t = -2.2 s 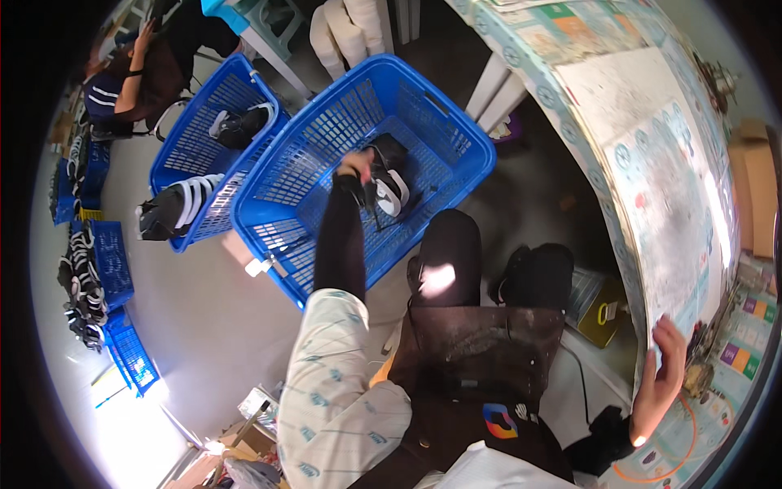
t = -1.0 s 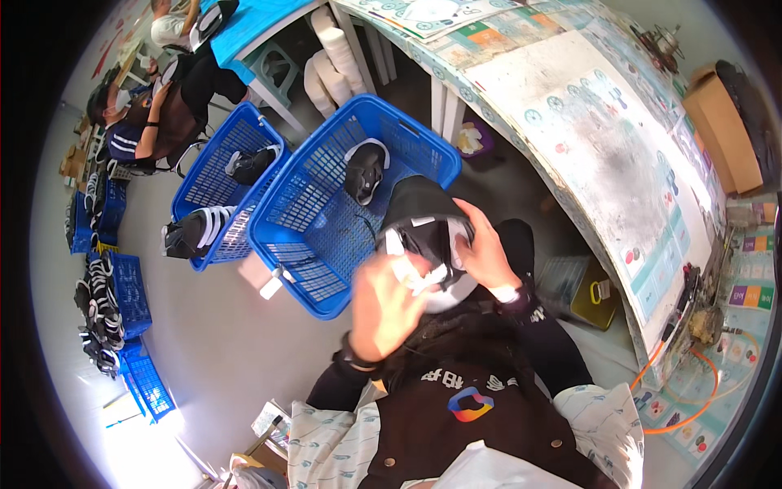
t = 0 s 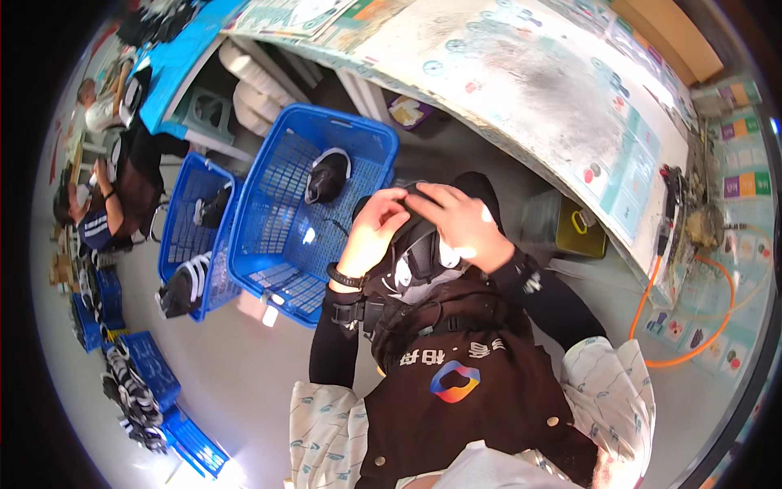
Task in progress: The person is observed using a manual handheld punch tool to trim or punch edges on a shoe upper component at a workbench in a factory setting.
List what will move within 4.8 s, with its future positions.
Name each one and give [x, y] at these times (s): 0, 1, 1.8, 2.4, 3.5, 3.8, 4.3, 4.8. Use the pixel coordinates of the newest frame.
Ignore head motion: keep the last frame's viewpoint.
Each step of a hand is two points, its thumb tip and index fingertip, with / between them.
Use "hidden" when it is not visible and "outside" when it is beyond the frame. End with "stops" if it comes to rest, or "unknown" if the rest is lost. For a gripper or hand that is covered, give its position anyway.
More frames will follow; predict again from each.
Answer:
black and white shoe upper: [415, 248] [602, 91] [605, 98] [609, 95] [611, 101] [612, 88] outside hidden
black and red pneumatic hand tool: [671, 196] [676, 182] [602, 158] [614, 155] [603, 161] [592, 155] [680, 183] [668, 187]
left hand: [405, 216]/[404, 191] [597, 68]/[583, 49] [606, 78]/[597, 54] [629, 71]/[608, 51] [629, 87]/[614, 65] [619, 73]/[601, 55] [202, 29]/[203, 25] [319, 204]/[314, 205]
right hand: [434, 222]/[417, 195] [667, 193]/[673, 194] [600, 177]/[597, 165] [616, 175]/[613, 165] [614, 179]/[609, 170] [599, 176]/[598, 167] [680, 184]/[694, 166] [527, 209]/[514, 189]

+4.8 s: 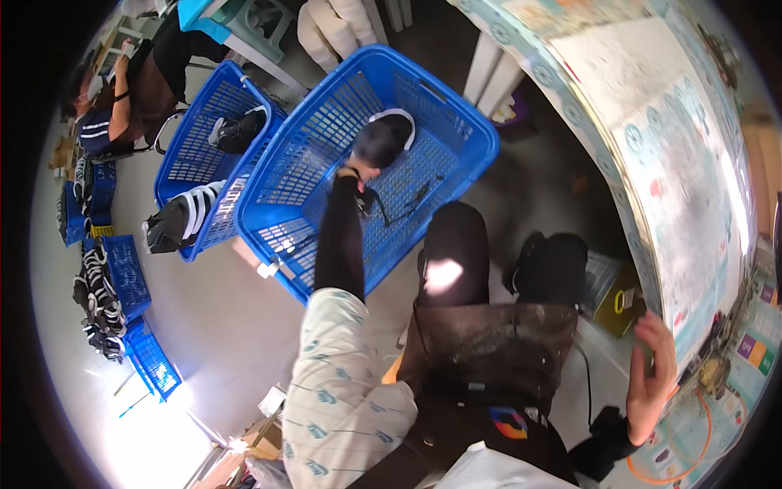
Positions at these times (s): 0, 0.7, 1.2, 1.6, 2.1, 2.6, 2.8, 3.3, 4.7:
black and white shoe upper: [382, 138] [363, 146] [415, 308] [521, 395] [533, 394] [522, 384] [518, 378] [524, 246] [743, 289]
left hand: [353, 169]/[345, 167] [362, 176]/[362, 173] [372, 240]/[372, 214] [442, 339]/[447, 325] [438, 320]/[449, 314] [433, 292]/[435, 292] [437, 299]/[436, 290] [396, 457]/[394, 265] [760, 312]/[762, 296]
right hand: [638, 354]/[640, 333] [601, 356]/[597, 334] [432, 273]/[387, 229] [520, 328]/[532, 299] [523, 342]/[525, 324] [527, 300]/[533, 302] [520, 301]/[526, 297] [586, 223]/[580, 208] [705, 341]/[704, 338]

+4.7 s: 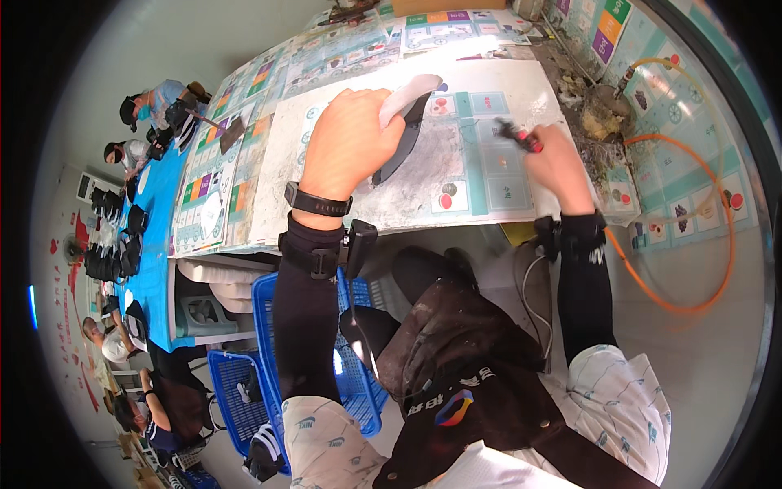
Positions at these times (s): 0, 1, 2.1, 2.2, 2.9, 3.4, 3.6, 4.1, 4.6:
black and white shoe upper: [401, 126] [388, 142] [389, 140] [389, 141] [377, 149] [352, 145] [301, 172] hidden hidden
black and red pneumatic hand tool: [519, 137] [437, 167] [452, 169] [446, 174] [444, 179] [415, 160] [514, 128] [469, 174] hidden
left hand: [392, 114]/[387, 107] [373, 133]/[374, 120] [378, 134]/[379, 116] [377, 136]/[378, 117] [357, 150]/[348, 139] [328, 143]/[317, 139] [262, 198]/[255, 192] [137, 312]/[131, 318] [369, 300]/[371, 303]
right hand: [526, 143]/[531, 139] [447, 183]/[440, 181] [458, 184]/[458, 177] [456, 185]/[457, 178] [455, 190]/[447, 188] [430, 170]/[422, 171] [517, 142]/[508, 116] [393, 241]/[373, 225] [334, 280]/[329, 274]

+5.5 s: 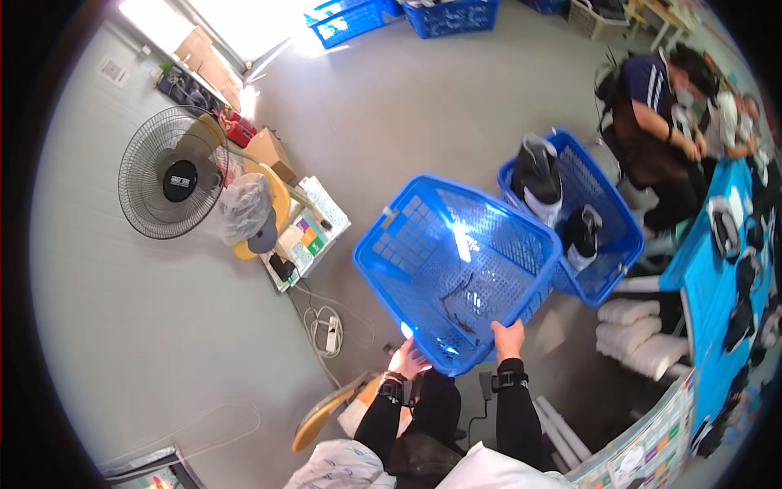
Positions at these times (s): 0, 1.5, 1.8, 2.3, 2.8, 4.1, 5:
large blue plastic basket: [457, 271] [326, 12] outside outside [330, 5] [349, 7] [349, 7]
left hand: [409, 334]/[421, 336] [317, 40]/[317, 46] [315, 16]/[315, 22] outside [335, 4]/[334, 10] outside outside
right hand: [494, 321]/[504, 316] outside outside outside outside [409, 29]/[408, 32] outside

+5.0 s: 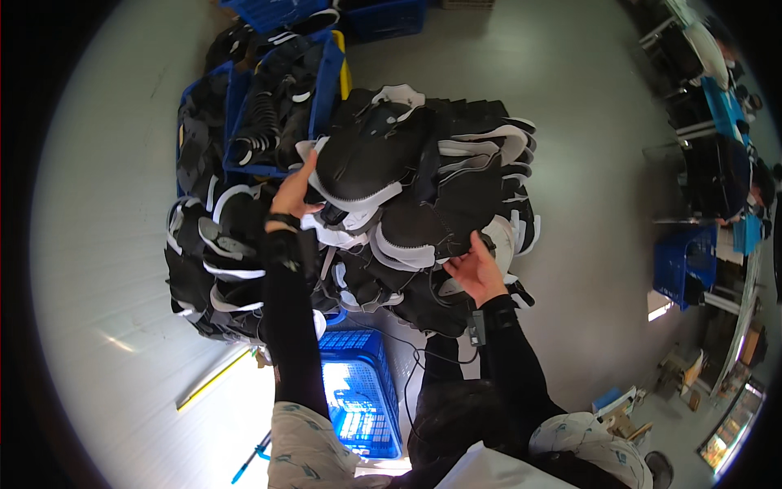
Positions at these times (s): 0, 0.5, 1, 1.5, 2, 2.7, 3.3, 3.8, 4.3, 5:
stack of black and white shoe uppers: [363, 153] [369, 150] [337, 169] [276, 409] [679, 308] [730, 340] [753, 304] [757, 283] stops
stack of black and white shoe uppers: [442, 205] [445, 200] [442, 207] [655, 340] [749, 372] [709, 424] [741, 362] [756, 322] [748, 297] [745, 293]
left hand: [307, 150]/[317, 158] [351, 171]/[345, 163] [322, 218]/[331, 202] [312, 450]/[306, 419] [639, 366]/[642, 343] [731, 334]/[729, 335] [752, 306]/[752, 302] [760, 275]/[757, 277] [762, 308]/[766, 303] unknown
right hand: [476, 230]/[459, 230] [461, 238]/[463, 235] [458, 249]/[460, 234] [651, 338]/[630, 325] [734, 380]/[738, 374] [696, 434]/[697, 435] [735, 372]/[735, 371] [754, 325]/[753, 324] [744, 306]/[745, 303] [740, 311]/[740, 309]

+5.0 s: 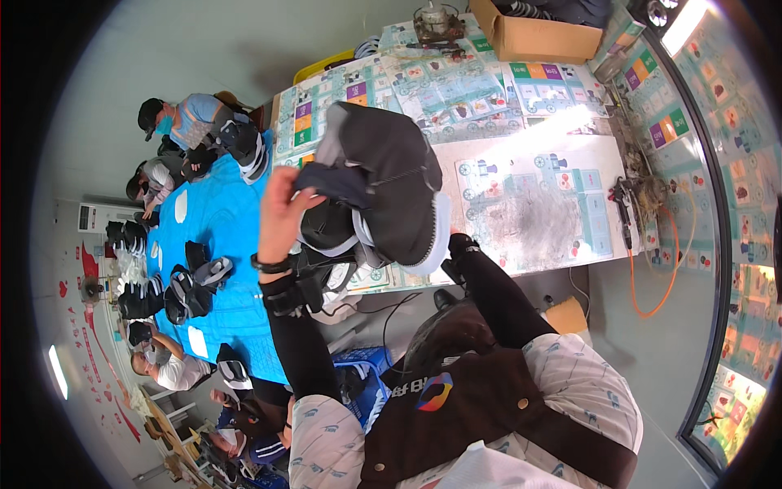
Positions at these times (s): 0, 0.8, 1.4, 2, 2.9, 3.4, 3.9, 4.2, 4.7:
black and red pneumatic hand tool: [621, 199] [621, 199] [621, 199] [621, 199] [621, 199] [621, 199] [600, 178] [590, 194] [575, 221]
stack of black and white shoe uppers: [373, 238] [378, 222] [383, 208] stops
black and white shoe upper: [381, 183] [435, 234] [528, 273] [522, 294] [546, 255] [509, 232] [527, 210] stops
left hand: [311, 185]/[309, 171] [364, 280]/[342, 257] [496, 264]/[493, 257] [494, 291]/[495, 286] [503, 223]/[507, 220] [479, 256]/[460, 248] [513, 214]/[504, 202] [522, 209]/[510, 205] [525, 211]/[513, 203]
right hand: [425, 223]/[421, 210] [513, 219]/[511, 200] [536, 242]/[534, 234] [535, 254]/[534, 255] [555, 214]/[549, 201] [548, 200]/[541, 188] [594, 194]/[601, 176] [587, 208]/[578, 200] [568, 227]/[561, 226]

